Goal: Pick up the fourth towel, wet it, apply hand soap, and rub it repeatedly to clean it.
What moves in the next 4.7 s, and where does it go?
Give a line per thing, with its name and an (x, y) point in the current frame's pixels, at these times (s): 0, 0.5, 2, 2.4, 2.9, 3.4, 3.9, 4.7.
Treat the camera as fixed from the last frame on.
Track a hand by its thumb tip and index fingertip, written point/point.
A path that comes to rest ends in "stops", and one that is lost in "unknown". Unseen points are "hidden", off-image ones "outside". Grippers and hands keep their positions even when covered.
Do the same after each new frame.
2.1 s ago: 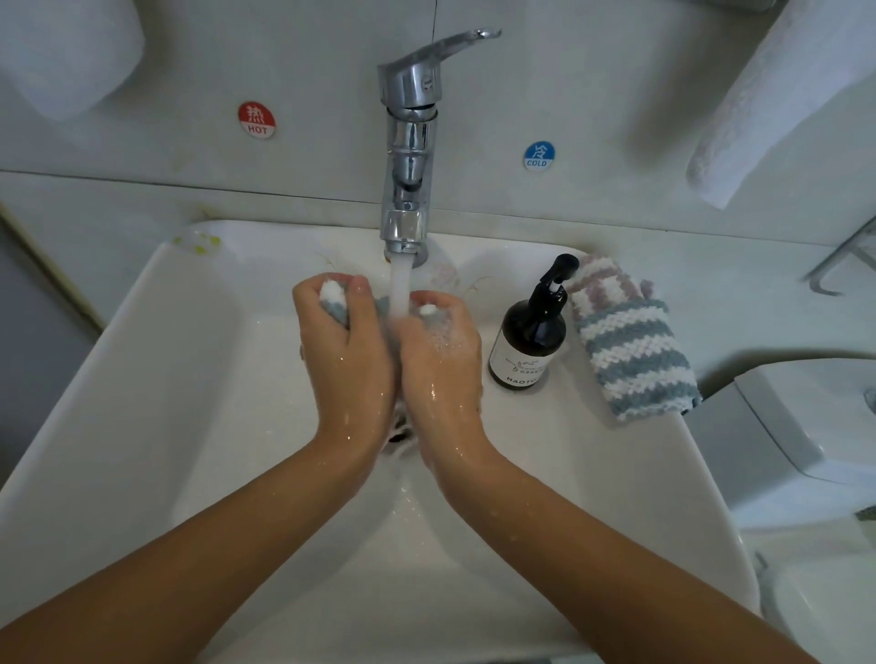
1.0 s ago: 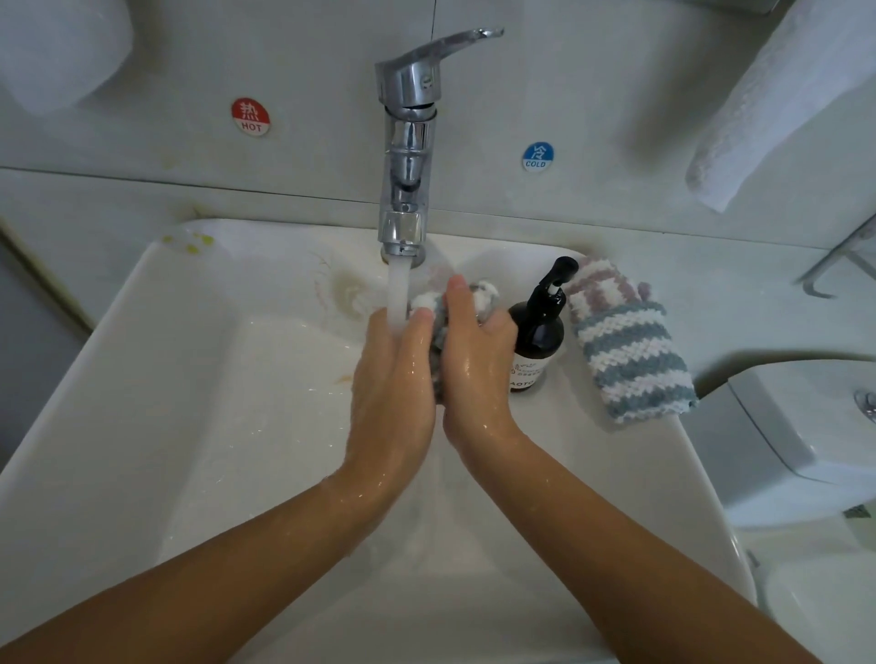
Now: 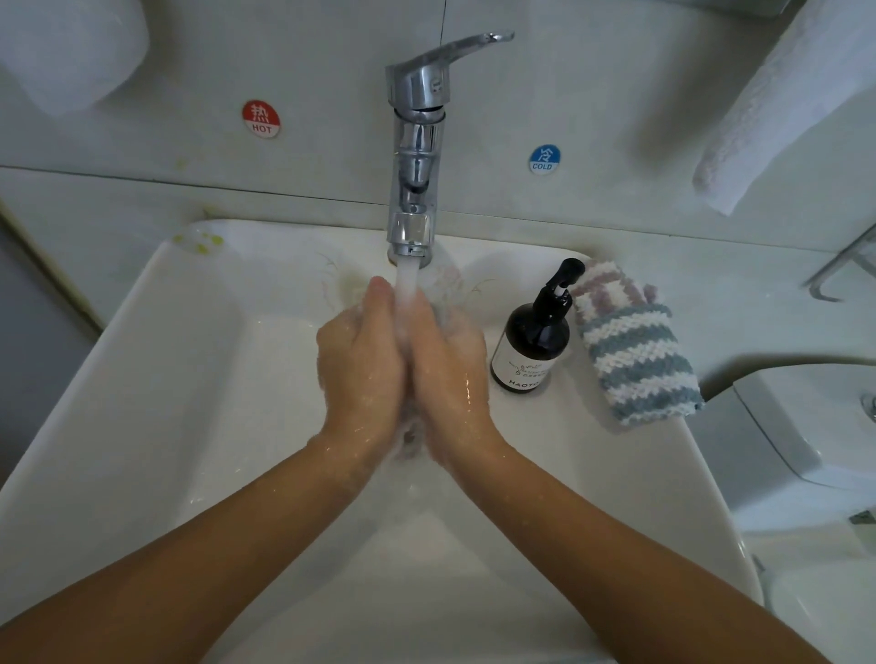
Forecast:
blue-gray and white striped towel: (407, 335) (415, 318) (396, 337) (420, 332) (407, 337) (401, 345) (420, 324) (401, 331)
left hand: (380, 281)/(415, 325) (395, 303)/(399, 297) (359, 278)/(382, 308) (389, 292)/(386, 292) (380, 278)/(399, 312) (375, 277)/(383, 300) (397, 289)/(404, 294) (363, 289)/(362, 264)
right hand: (397, 282)/(384, 321) (399, 306)/(406, 273) (394, 299)/(399, 296) (428, 324)/(424, 286) (404, 287)/(395, 330) (385, 331)/(381, 302) (408, 289)/(415, 317) (396, 313)/(410, 314)

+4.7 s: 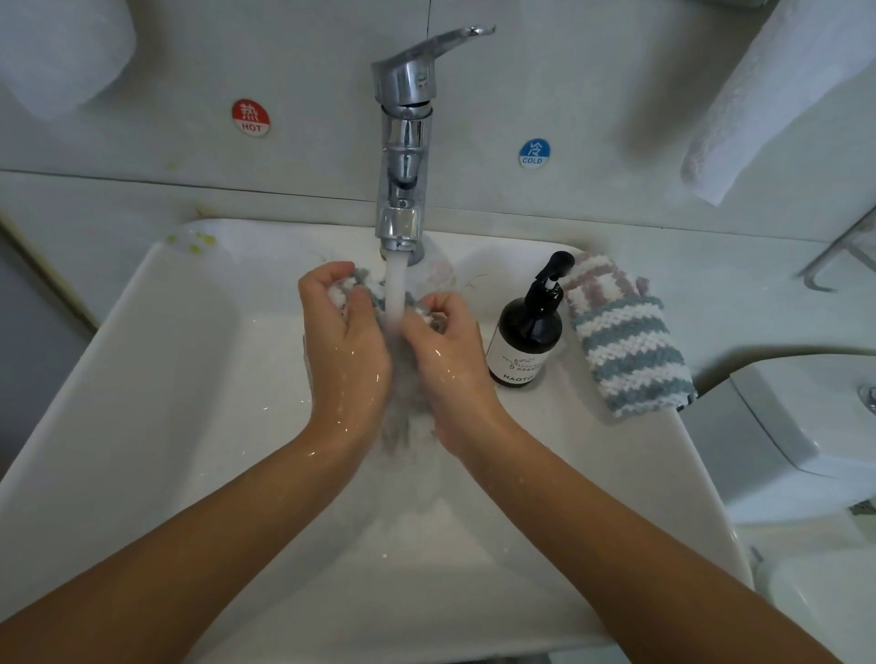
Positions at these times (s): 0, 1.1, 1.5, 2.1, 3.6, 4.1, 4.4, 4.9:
blue-gray and white striped towel: (391, 326) (375, 336) (394, 329) (416, 348) (419, 322) (415, 316) (414, 329) (399, 327)
left hand: (354, 285)/(352, 260) (311, 239)/(332, 289) (370, 280)/(371, 276) (405, 287)/(418, 322) (399, 288)/(402, 267) (400, 294)/(380, 260) (384, 275)/(405, 296) (383, 283)/(421, 314)
right hand: (386, 308)/(400, 309) (341, 310)/(367, 313) (388, 281)/(382, 278) (419, 280)/(390, 321) (402, 279)/(398, 273) (413, 306)/(410, 283) (412, 268)/(391, 309) (407, 295)/(389, 316)

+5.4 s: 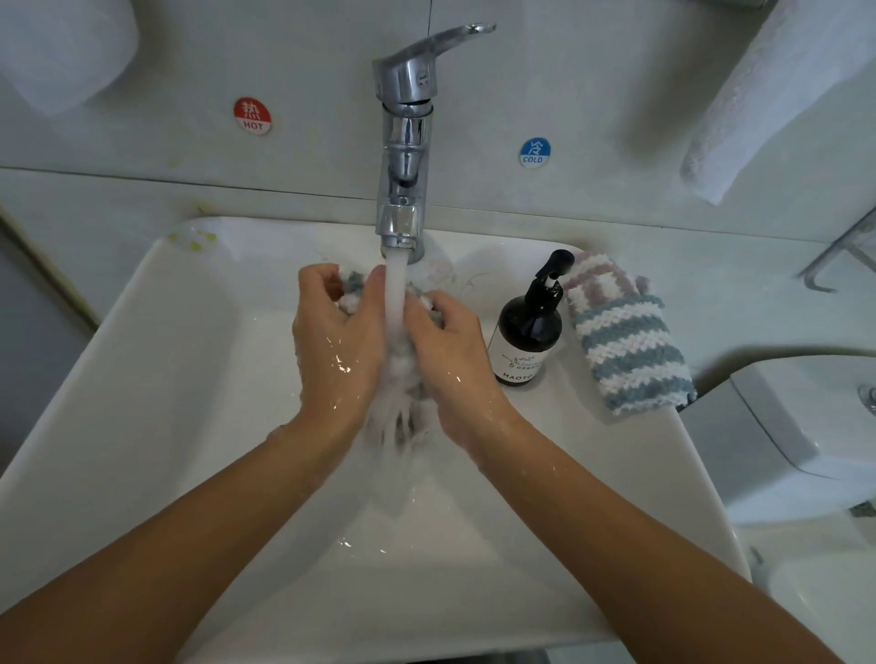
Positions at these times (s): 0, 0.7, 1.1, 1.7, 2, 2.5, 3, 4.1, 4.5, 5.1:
blue-gray and white striped towel: (394, 334) (408, 335) (387, 337) (431, 332) (415, 335) (411, 323) (395, 326) (386, 310) (402, 331) (399, 337)
left hand: (377, 264)/(358, 269) (402, 297)/(424, 330) (347, 262)/(375, 300) (425, 276)/(437, 281) (402, 274)/(424, 310) (376, 270)/(364, 275) (348, 284)/(380, 306) (358, 262)/(377, 305) (388, 279)/(404, 300) (386, 287)/(406, 325)
right hand: (401, 288)/(392, 318) (411, 275)/(390, 332) (393, 268)/(377, 289) (438, 305)/(415, 283) (410, 272)/(384, 278) (396, 297)/(404, 288) (394, 287)/(391, 296) (380, 275)/(381, 291) (409, 274)/(399, 296) (400, 289)/(387, 328)

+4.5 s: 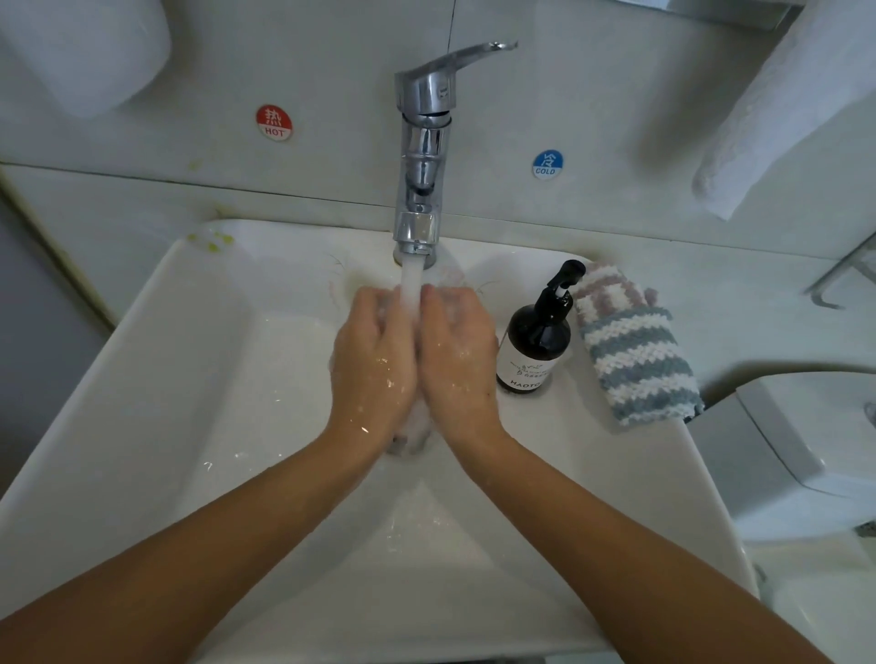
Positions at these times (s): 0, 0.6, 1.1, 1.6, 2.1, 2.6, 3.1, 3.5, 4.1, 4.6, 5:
blue-gray and white striped towel: (415, 335) (412, 342) (410, 325) (438, 326) (445, 331) (396, 318) (427, 327) (415, 337) (419, 340) (430, 338) (411, 337)
left hand: (403, 285)/(417, 305) (400, 292)/(418, 330) (393, 283)/(407, 322) (435, 287)/(418, 285) (426, 346)/(440, 295) (373, 281)/(385, 290) (399, 289)/(397, 282) (397, 294)/(407, 313) (406, 292)/(415, 312) (409, 289)/(419, 320) (391, 291)/(386, 293)
right hand: (424, 280)/(413, 301) (414, 294)/(400, 333) (400, 298)/(403, 302) (430, 287)/(435, 311) (458, 276)/(448, 306) (393, 296)/(396, 300) (450, 290)/(438, 286) (419, 291)/(409, 320) (424, 296)/(412, 314) (441, 273)/(424, 330) (415, 301)/(405, 302)

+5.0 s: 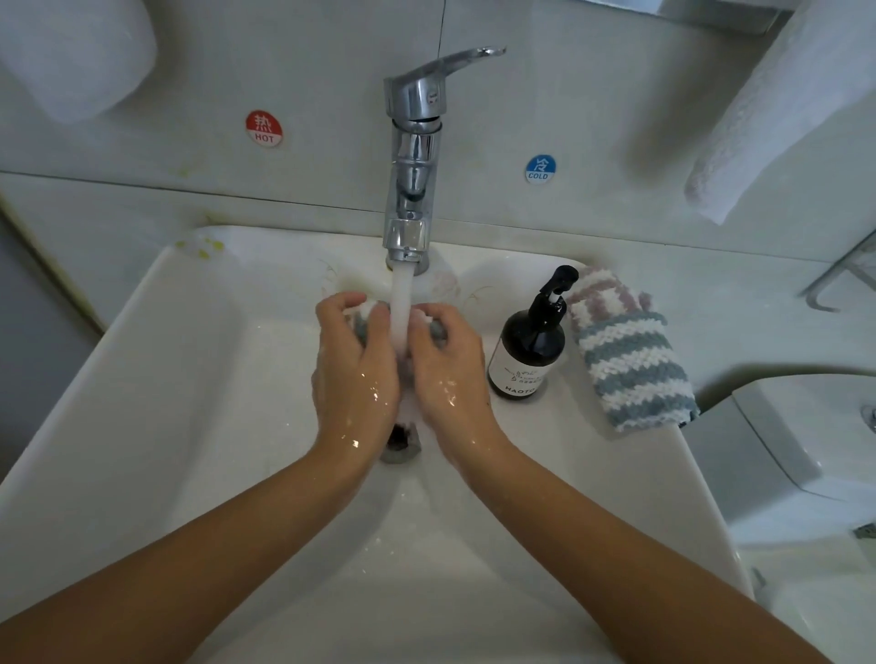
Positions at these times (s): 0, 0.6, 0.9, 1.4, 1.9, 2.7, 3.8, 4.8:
blue-gray and white striped towel: (402, 345) (404, 360) (411, 368) (410, 341) (423, 369) (431, 385) (395, 338) (385, 356)
left hand: (382, 298)/(377, 300) (398, 319)/(424, 356) (401, 319)/(423, 358) (412, 304)/(405, 306) (409, 319)/(438, 354) (399, 326)/(417, 359) (377, 293)/(392, 339) (360, 276)/(363, 328)
right hand: (406, 309)/(397, 310) (412, 313)/(397, 362) (421, 317)/(398, 357) (417, 310)/(407, 310) (427, 323)/(422, 368) (495, 86)/(496, 12) (386, 308)/(387, 298) (381, 312)/(384, 327)

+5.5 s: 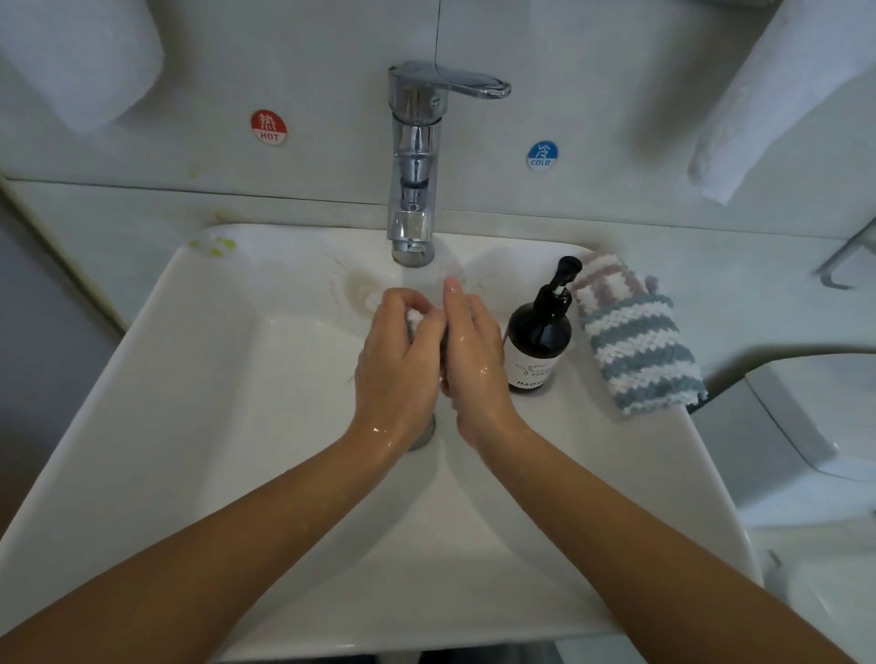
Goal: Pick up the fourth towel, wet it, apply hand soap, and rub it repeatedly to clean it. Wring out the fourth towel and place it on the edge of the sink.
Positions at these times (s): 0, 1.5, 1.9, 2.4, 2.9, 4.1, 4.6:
blue-gray and white striped towel: (430, 345) (443, 347) (452, 361) (499, 376) (468, 352) (456, 331) (454, 346)
left hand: (439, 301)/(442, 305) (431, 271)/(426, 333) (449, 300)/(433, 336) (433, 318)/(427, 298) (389, 273)/(364, 303) (326, 311)/(353, 255) (316, 251)/(341, 258)
right hand: (436, 278)/(417, 317) (457, 282)/(422, 330) (466, 294)/(476, 309) (468, 274)/(481, 292) (559, 355)/(581, 344) (597, 318)/(587, 259) (603, 271)/(577, 242)

